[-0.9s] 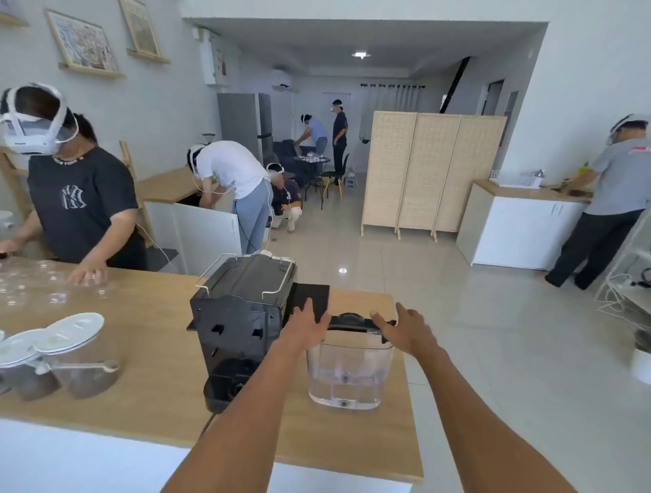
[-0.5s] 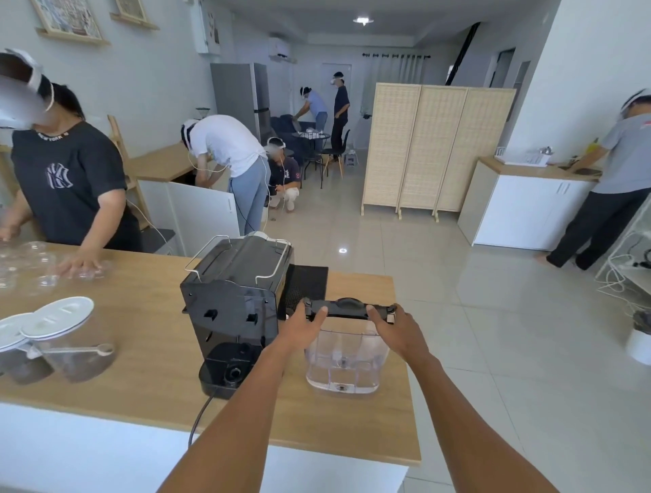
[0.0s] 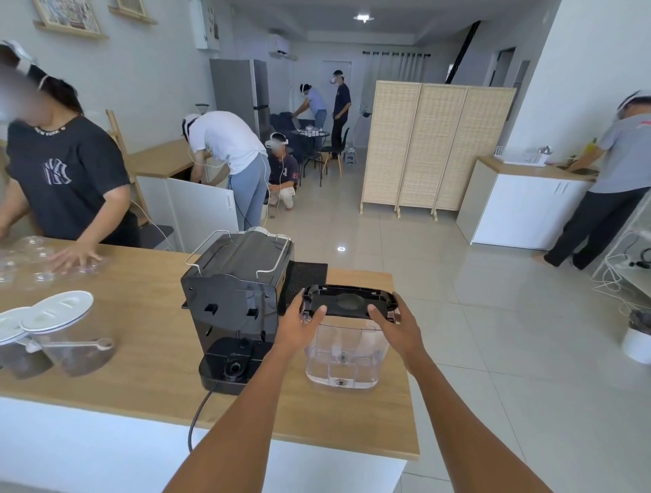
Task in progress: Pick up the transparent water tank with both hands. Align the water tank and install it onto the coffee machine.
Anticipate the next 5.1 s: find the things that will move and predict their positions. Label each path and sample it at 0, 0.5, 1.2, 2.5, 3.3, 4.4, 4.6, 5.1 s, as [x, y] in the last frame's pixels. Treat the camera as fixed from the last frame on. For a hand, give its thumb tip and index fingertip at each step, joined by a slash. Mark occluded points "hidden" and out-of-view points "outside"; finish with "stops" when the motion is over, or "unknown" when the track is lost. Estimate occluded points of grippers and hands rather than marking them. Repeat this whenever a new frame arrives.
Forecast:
left hand: [325, 306]/[303, 289] [328, 314]/[303, 287] [328, 311]/[311, 293] [313, 278]/[298, 303] [310, 293]/[312, 284] [337, 326]/[316, 289] [343, 332]/[316, 288] [330, 334]/[304, 287]
right hand: [370, 306]/[387, 294] [368, 309]/[387, 288] [366, 312]/[394, 296] [386, 288]/[378, 301] [383, 301]/[385, 284] [358, 335]/[386, 298] [357, 336]/[387, 299] [350, 341]/[379, 299]

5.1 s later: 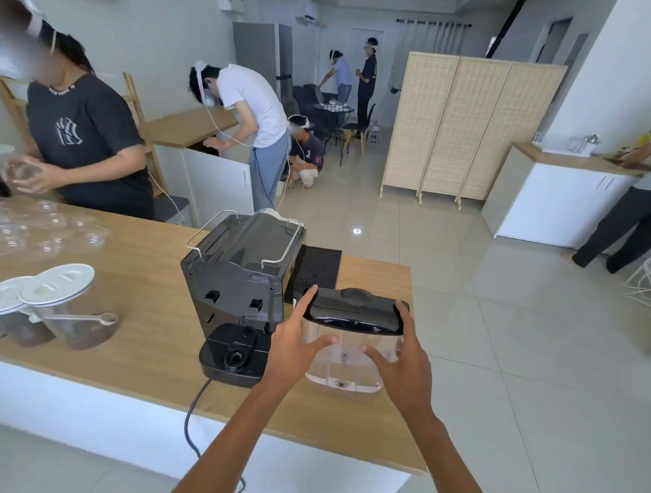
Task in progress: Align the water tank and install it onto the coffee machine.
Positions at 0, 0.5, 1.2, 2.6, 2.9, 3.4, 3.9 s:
transparent water tank with black lid: [350, 342] [288, 335] [212, 306] [209, 303] [209, 305] [210, 311] [208, 312]
left hand: [340, 337]/[314, 283] [276, 333]/[249, 273] [200, 297]/[180, 244] [197, 295]/[176, 249] [198, 299]/[175, 253] [196, 310]/[180, 267] [195, 309]/[175, 268]
right hand: [362, 347]/[399, 302] [301, 342]/[342, 285] [230, 310]/[271, 262] [228, 304]/[268, 263] [227, 308]/[267, 267] [228, 317]/[261, 278] [225, 318]/[264, 279]

